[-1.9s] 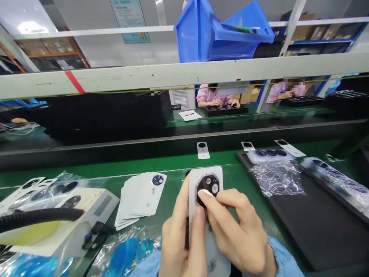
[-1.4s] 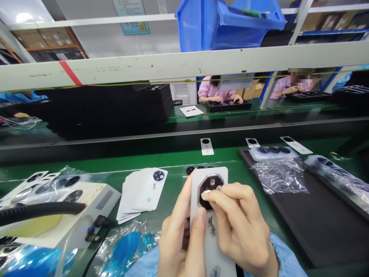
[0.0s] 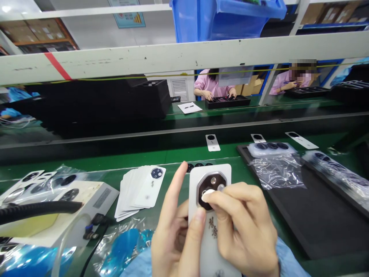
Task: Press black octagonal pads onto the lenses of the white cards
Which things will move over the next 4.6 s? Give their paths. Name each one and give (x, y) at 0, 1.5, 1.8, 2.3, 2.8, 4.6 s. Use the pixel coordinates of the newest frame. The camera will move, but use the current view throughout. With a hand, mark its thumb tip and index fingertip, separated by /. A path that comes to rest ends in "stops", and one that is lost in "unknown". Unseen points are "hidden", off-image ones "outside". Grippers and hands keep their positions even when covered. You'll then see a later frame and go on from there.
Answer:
white card with octagonal lens: (212, 227) (201, 227) (203, 230) (207, 231) (211, 226) hidden
small white wiping cloth: (207, 196) (204, 201) (235, 209) (239, 207) (209, 191) (238, 210)
left hand: (205, 199)/(176, 169) (193, 198)/(163, 168) (187, 192)/(167, 165) (190, 193)/(178, 172) (200, 200)/(188, 179) unknown
right hand: (222, 200)/(208, 196) (223, 209)/(202, 204) (230, 206)/(223, 209) (234, 202)/(226, 201) (217, 209)/(206, 195) (242, 207)/(234, 212)

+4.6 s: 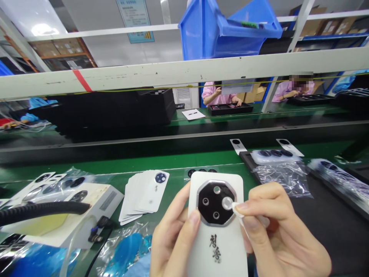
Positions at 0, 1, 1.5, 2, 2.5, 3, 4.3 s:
small white wiping cloth: (239, 212) (236, 221) (234, 225) (248, 218) (226, 173) (213, 173) hidden
black octagonal pad: (192, 173) (192, 173) (192, 173) (192, 173) (192, 173) (194, 173) (185, 181)

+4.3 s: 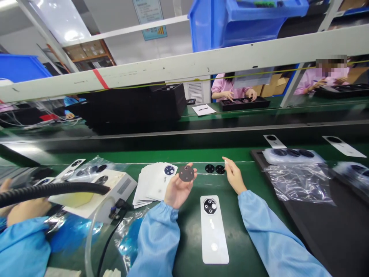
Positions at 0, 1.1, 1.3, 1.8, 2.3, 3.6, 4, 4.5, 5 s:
black octagonal pad: (186, 174) (170, 202) (172, 201) (173, 200) (192, 198) (210, 204) stops
left hand: (182, 171)/(191, 165) (156, 209)/(189, 181) (158, 206)/(191, 180) (154, 206)/(189, 182) (190, 208)/(203, 183) (208, 213)/(214, 197) (208, 213)/(213, 197) (208, 212)/(213, 196) (208, 213)/(209, 192)
right hand: (223, 163)/(222, 158) (231, 201)/(224, 200) (232, 202)/(225, 201) (233, 205)/(224, 204) (230, 198)/(223, 193) (216, 225)/(214, 197) stops

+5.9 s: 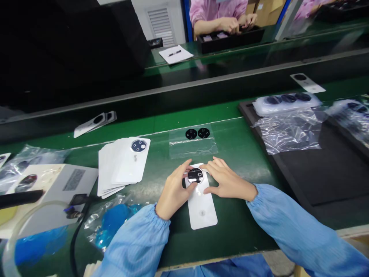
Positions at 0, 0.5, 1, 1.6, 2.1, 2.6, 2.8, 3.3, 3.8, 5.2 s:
small white wiping cloth: hidden (205, 170) (206, 171) (206, 172) (206, 172) (206, 171) (206, 171) (206, 171) (206, 172) (217, 166)
right hand: (203, 192)/(198, 168) (202, 187)/(197, 165) (202, 186)/(198, 166) (203, 186)/(198, 166) (203, 186)/(198, 166) (203, 187)/(198, 164) (202, 187)/(198, 164) (203, 187)/(198, 165) (203, 188)/(198, 166) (209, 172)/(206, 155)

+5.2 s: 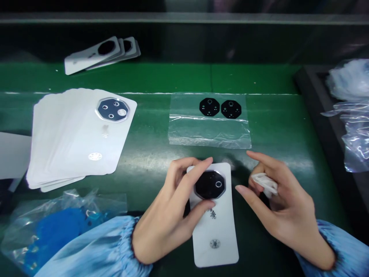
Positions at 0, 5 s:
white card with blue-filmed lens: (101, 132) (65, 147)
left hand: (206, 196)/(209, 159) (90, 169)/(80, 143)
right hand: (240, 187)/(242, 155) (255, 184)/(246, 165)

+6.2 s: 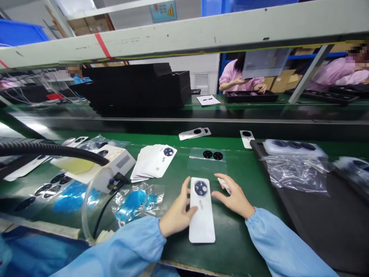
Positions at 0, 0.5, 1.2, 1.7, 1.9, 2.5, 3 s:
white card with blue-filmed lens: (201, 210) (208, 216) stops
left hand: (195, 204)/(188, 175) (207, 187)/(205, 186) (208, 186)/(206, 185) (205, 186)/(206, 189) (204, 186)/(206, 190) (208, 185)/(205, 185) (208, 185)/(206, 185)
right hand: (213, 192)/(214, 177) (209, 210)/(208, 186) stops

